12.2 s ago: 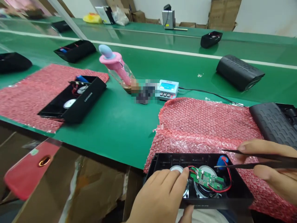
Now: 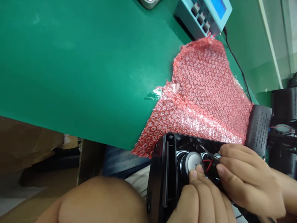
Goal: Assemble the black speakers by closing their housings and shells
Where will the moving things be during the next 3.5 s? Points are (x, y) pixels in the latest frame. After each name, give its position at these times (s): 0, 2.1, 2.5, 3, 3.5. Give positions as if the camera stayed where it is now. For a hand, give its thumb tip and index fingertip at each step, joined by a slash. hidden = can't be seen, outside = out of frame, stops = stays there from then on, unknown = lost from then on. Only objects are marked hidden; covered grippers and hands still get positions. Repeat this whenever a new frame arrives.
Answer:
right hand: (221, 161)/(225, 183) (212, 157)/(216, 176) (213, 157)/(218, 178) (212, 156)/(219, 178) (209, 158)/(225, 184)

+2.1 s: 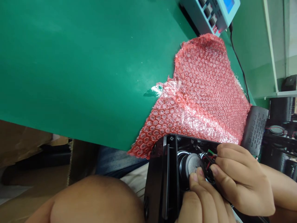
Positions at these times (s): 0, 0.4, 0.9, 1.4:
left hand: (221, 188)/(208, 178) (218, 186)/(209, 180) (215, 194)/(209, 182) (217, 188)/(207, 183)
right hand: (213, 159)/(217, 179) (214, 159)/(219, 180) (213, 157)/(219, 180) (211, 160)/(226, 187)

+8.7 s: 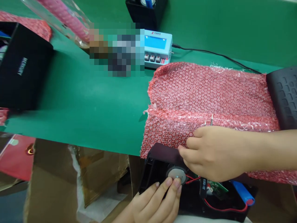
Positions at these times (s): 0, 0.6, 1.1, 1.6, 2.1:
open black speaker housing with drivers and wires: (197, 184) (198, 180) (198, 181) (194, 185) (194, 177)
black tweezers: (206, 161) (211, 161) (213, 161) (243, 152) (249, 137)
left hand: (178, 192)/(179, 194) (178, 193)/(179, 194) (178, 192)/(181, 193) (166, 182)/(166, 150) (163, 167)/(168, 146)
right hand: (190, 169)/(191, 164) (196, 163)/(189, 161) (195, 159)/(188, 157) (246, 159)/(212, 141) (239, 143)/(229, 134)

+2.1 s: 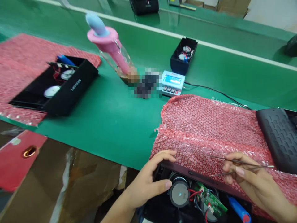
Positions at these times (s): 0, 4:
black tweezers: (241, 162) (237, 221)
right hand: (235, 167)/(226, 158) outside

